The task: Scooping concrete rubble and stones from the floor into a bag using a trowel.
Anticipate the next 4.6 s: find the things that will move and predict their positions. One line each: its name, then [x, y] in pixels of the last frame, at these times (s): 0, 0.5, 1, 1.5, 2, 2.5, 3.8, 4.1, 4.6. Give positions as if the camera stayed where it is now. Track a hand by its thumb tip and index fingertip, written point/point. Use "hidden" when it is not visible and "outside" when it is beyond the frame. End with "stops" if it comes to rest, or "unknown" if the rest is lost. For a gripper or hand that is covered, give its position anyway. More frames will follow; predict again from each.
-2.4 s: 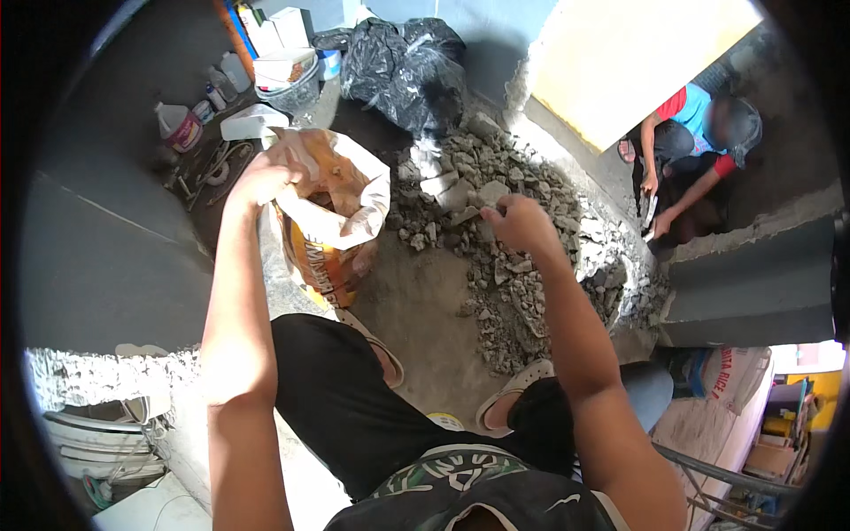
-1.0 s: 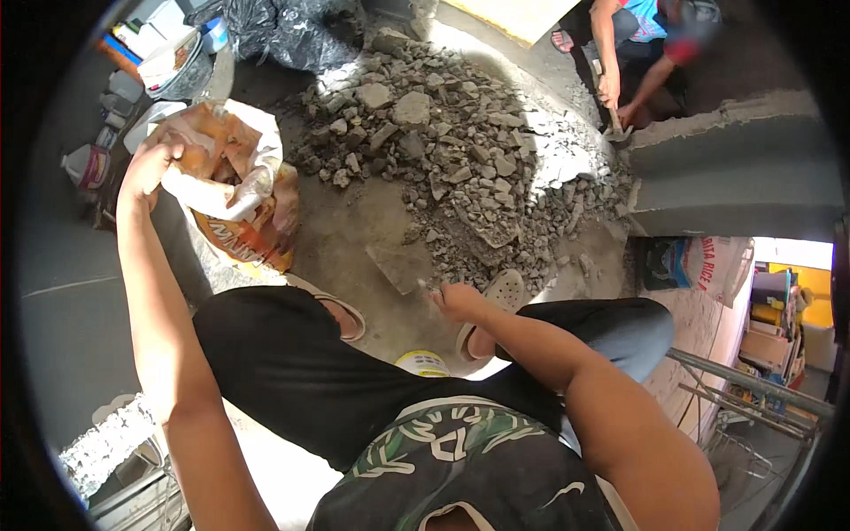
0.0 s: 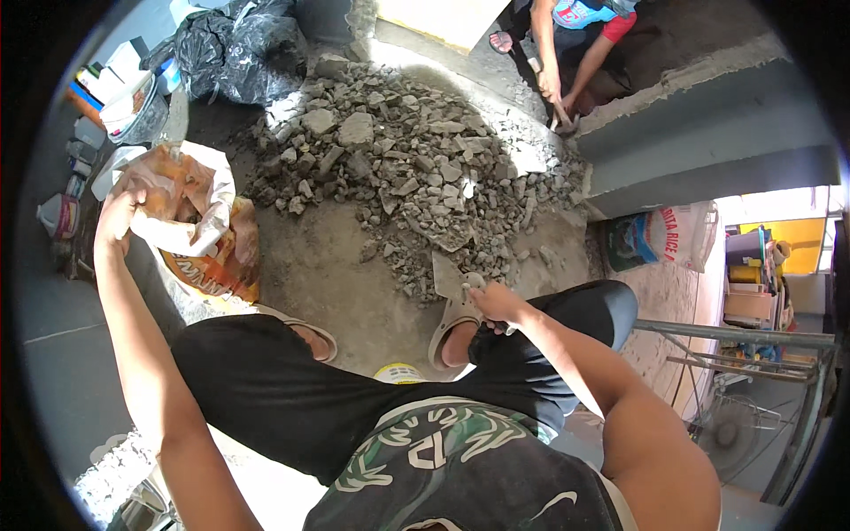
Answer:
metal trowel with dark handle: [452, 277] [449, 271] [451, 269] [456, 240] [347, 137] hidden [417, 293] [351, 292] [285, 261]
flat concrete slab piece: [440, 226] [440, 226] [434, 230] [450, 224] [334, 114] hidden hidden hidden hidden
left hand: [138, 193]/[135, 167] [136, 196]/[138, 169] [143, 191]/[140, 168] [150, 181]/[149, 158] [133, 223]/[124, 181] [128, 234]/[115, 180] [133, 182]/[132, 163] [137, 189]/[128, 163] [124, 214]/[116, 180]
right hand: [471, 287]/[478, 309] [465, 291]/[471, 315] [467, 272]/[480, 297] [468, 252]/[481, 271] [384, 165]/[402, 188] [226, 172]/[228, 156] [449, 300]/[460, 298] [373, 310]/[381, 310] [300, 276]/[308, 278]

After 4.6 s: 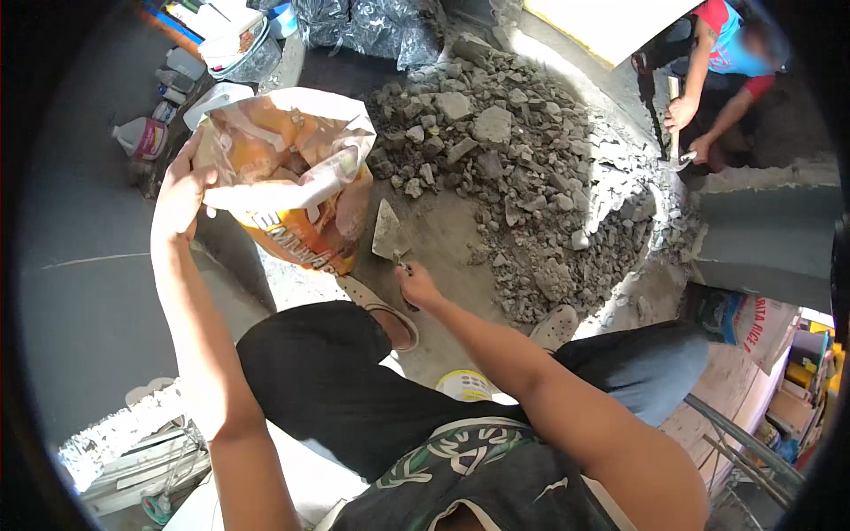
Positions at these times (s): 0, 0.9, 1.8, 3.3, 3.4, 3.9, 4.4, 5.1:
metal trowel with dark handle: [390, 238] [452, 137] [474, 203] [437, 96] [391, 92] [468, 173] [448, 171] [458, 157]
left hand: [214, 163]/[209, 120] [222, 155]/[217, 112] [227, 151]/[219, 109] [234, 151]/[227, 108] [237, 151]/[229, 107] [221, 151]/[209, 111] [213, 172]/[205, 126] [222, 162]/[216, 117]
right hand: [403, 258]/[409, 261] [460, 162]/[466, 164] [467, 248]/[475, 255] [467, 147]/[486, 145] [426, 149]/[448, 134] [478, 225]/[486, 223] [454, 184]/[465, 199] [476, 173]/[481, 182]

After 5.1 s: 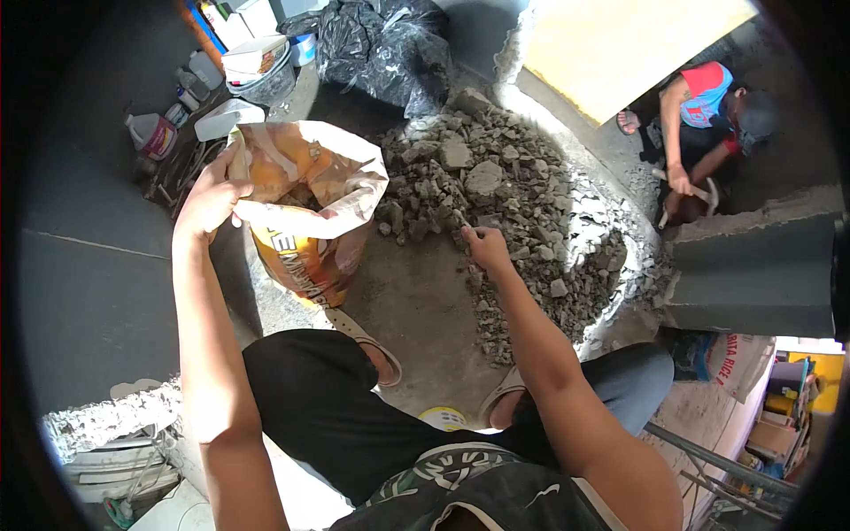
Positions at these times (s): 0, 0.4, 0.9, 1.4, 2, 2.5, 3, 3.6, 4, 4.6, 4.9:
metal trowel with dark handle: [452, 208] [439, 137] [449, 173] [405, 252] [439, 202] [431, 125] [449, 172] [456, 225] [457, 225] [435, 155] [332, 176]
right hand: [467, 224]/[470, 233] [468, 173]/[478, 181] [452, 251]/[462, 242] [405, 277]/[415, 291] [446, 212]/[450, 226] [454, 162]/[472, 161] [449, 244]/[464, 235] [455, 238]/[461, 252] [455, 239]/[467, 245] [465, 198]/[477, 201] [384, 220]/[393, 196]

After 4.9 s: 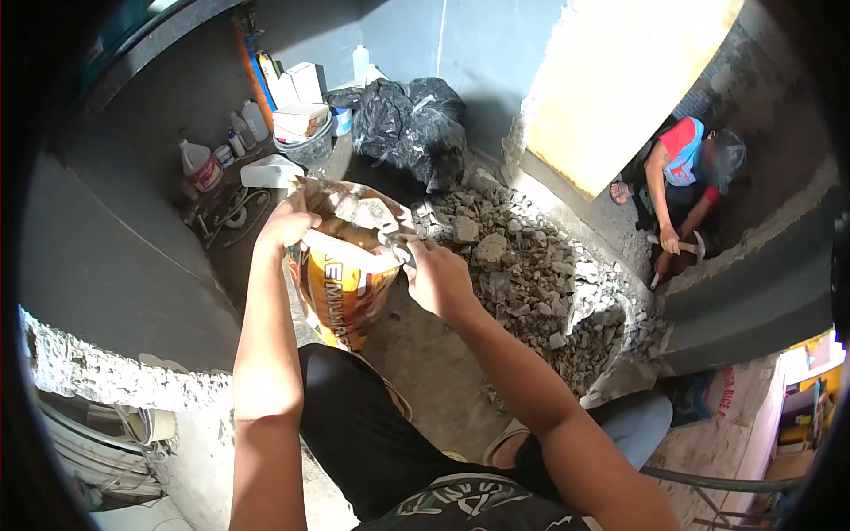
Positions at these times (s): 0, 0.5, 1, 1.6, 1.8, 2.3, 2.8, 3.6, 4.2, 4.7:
metal trowel with dark handle: [373, 223] [449, 345] [481, 292] [473, 280] [461, 234] [427, 194] [460, 361] [487, 311] [481, 240] [409, 195]
orange and white sack: [345, 263] [351, 256] [358, 248] [348, 253] [340, 259] stops
left hand: [314, 219]/[306, 186] [307, 213]/[301, 181] [315, 219]/[311, 183] [306, 218]/[299, 183] [304, 220]/[298, 186] [305, 215]/[302, 183] [293, 221]/[289, 188] [307, 219]/[300, 186] [315, 217]/[308, 184] [301, 220]/[301, 191]
right hand: [411, 261]/[418, 244] [458, 369]/[466, 378] [479, 299]/[476, 313] [476, 294]/[485, 308] [475, 262]/[486, 270] [457, 260]/[464, 248] [460, 379]/[464, 392] [488, 318]/[494, 327] [494, 270]/[506, 271] [439, 266]/[447, 251]

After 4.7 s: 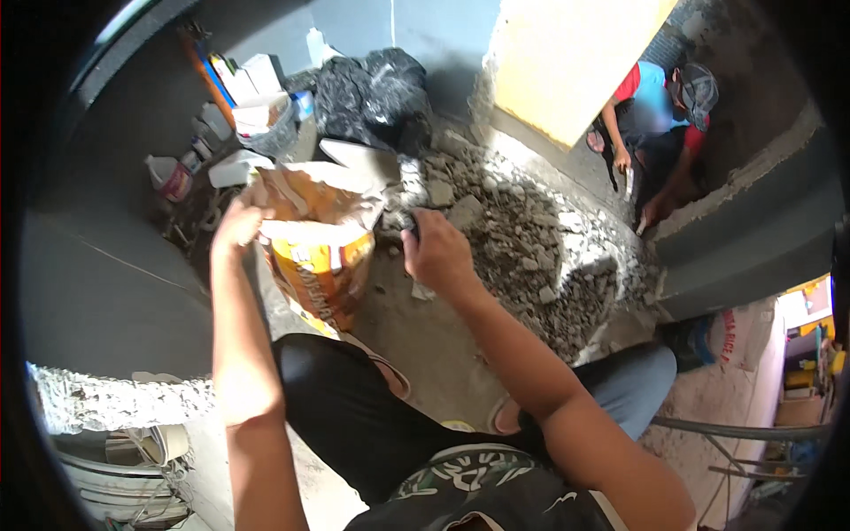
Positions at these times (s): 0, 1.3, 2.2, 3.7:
metal trowel with dark handle: [371, 169] [435, 266] [348, 186] [461, 245]
right hand: [410, 235]/[417, 219] [436, 270]/[444, 285] [385, 223]/[393, 215] [456, 247]/[462, 257]

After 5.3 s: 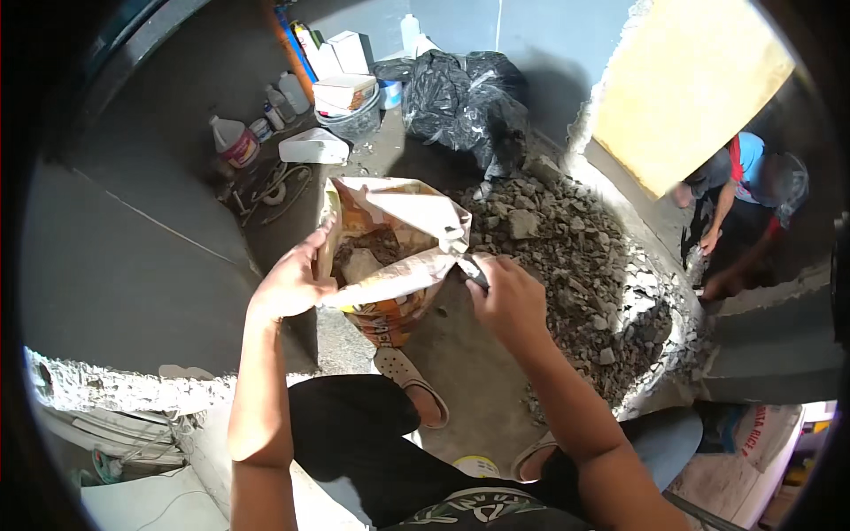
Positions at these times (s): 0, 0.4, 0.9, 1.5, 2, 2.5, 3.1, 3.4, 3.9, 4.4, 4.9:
metal trowel with dark handle: [425, 219] [494, 306] [455, 301] [440, 265] [513, 297] [469, 347] [531, 305] [537, 275] [444, 211] [529, 306] [535, 310]
orange and white sack: [385, 263] [392, 250] [395, 244] [396, 246] [391, 243] [387, 253] [389, 251] [391, 257] [383, 266] [386, 261] [392, 255]
left hand: [331, 284]/[332, 223] [345, 234]/[342, 185] [342, 235]/[343, 187] [346, 232]/[340, 187] [340, 237]/[338, 188] [332, 232]/[336, 185] [350, 222]/[352, 180] [354, 220]/[356, 176] [357, 223]/[359, 180] [344, 223]/[342, 178] [354, 219]/[353, 173]
right hand: [473, 280]/[475, 257] [508, 334]/[515, 345] [472, 319]/[482, 329] [454, 270]/[457, 291] [528, 309]/[519, 327] [479, 370]/[486, 376] [531, 309]/[540, 315] [540, 291]/[554, 294] [484, 259]/[502, 246] [527, 344]/[538, 343] [532, 321]/[536, 330]

